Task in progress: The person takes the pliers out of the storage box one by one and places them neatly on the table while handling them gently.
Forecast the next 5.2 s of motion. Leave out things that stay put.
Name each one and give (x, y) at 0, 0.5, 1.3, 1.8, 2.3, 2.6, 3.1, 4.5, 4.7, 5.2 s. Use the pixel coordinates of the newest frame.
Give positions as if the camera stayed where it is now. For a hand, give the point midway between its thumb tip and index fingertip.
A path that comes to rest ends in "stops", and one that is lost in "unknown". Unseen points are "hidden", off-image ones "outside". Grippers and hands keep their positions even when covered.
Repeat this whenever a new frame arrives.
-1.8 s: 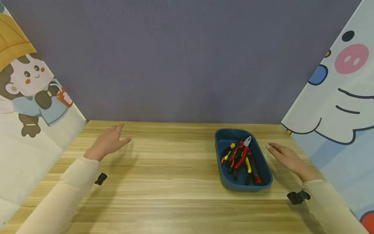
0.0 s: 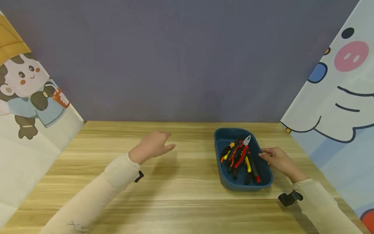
red and black combination pliers: (241, 151) (241, 151) (241, 151) (241, 151) (241, 151) (241, 151) (241, 151) (245, 144) stops
left hand: (174, 141) (189, 146) (211, 149) (229, 152) (238, 158) (240, 156) (246, 155) (244, 152) (245, 154) (247, 158)

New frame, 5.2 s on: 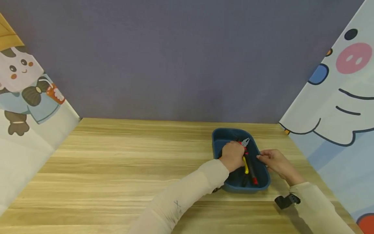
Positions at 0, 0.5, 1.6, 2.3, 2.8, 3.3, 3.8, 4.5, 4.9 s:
red and black combination pliers: (243, 146) (242, 146) (238, 144) (229, 141) (219, 140) (212, 140) (203, 141) (197, 146) (195, 147)
left hand: (245, 160) (244, 162) (240, 158) (231, 157) (221, 156) (213, 155) (206, 153) (200, 157) (199, 157)

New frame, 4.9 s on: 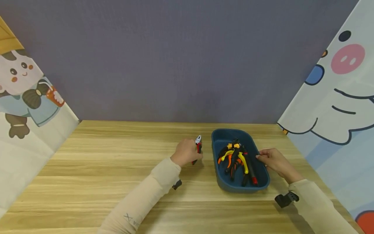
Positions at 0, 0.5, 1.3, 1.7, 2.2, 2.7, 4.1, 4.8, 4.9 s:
red and black combination pliers: (198, 147) (197, 150) (198, 152) (200, 153) (200, 155) (201, 154) (203, 163) stops
left hand: (200, 158) (199, 158) (202, 162) (205, 164) (206, 165) (206, 165) (210, 144) (229, 144) (231, 145)

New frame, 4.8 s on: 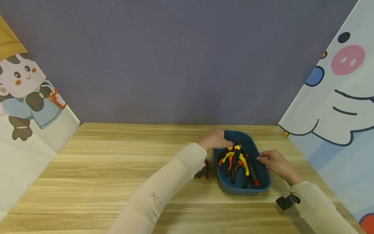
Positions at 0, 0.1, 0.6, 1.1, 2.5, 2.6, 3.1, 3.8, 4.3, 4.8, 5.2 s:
black pliers with orange-yellow collars: (233, 150) (233, 150) (233, 150) hidden (236, 148) (236, 147) (235, 144) (230, 140) (218, 140) (201, 142) (192, 144)
left hand: (230, 146) (231, 147) (239, 149) (239, 147) (239, 152) (239, 152) (236, 152) (229, 149) (217, 152) (200, 155) (192, 157)

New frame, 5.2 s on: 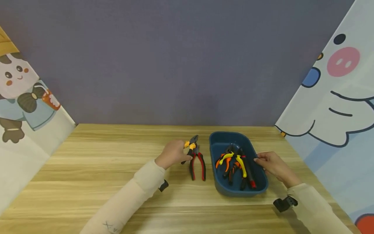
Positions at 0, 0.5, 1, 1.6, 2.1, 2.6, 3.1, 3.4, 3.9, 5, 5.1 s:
black pliers with orange-yellow collars: (189, 146) (182, 151) (180, 152) (182, 154) (182, 155) stops
left hand: (189, 159) (183, 161) (181, 162) (185, 165) (184, 168) (184, 169) (184, 170) (184, 169) (186, 161) (215, 152) (219, 152)

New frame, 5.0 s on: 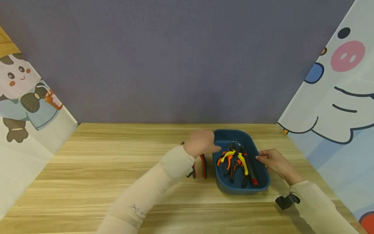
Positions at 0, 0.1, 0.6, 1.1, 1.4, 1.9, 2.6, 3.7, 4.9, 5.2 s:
left hand: (216, 150) (219, 150) (238, 157) (242, 158) (243, 163) (246, 165) (250, 169) (247, 167) (239, 166) (240, 165)

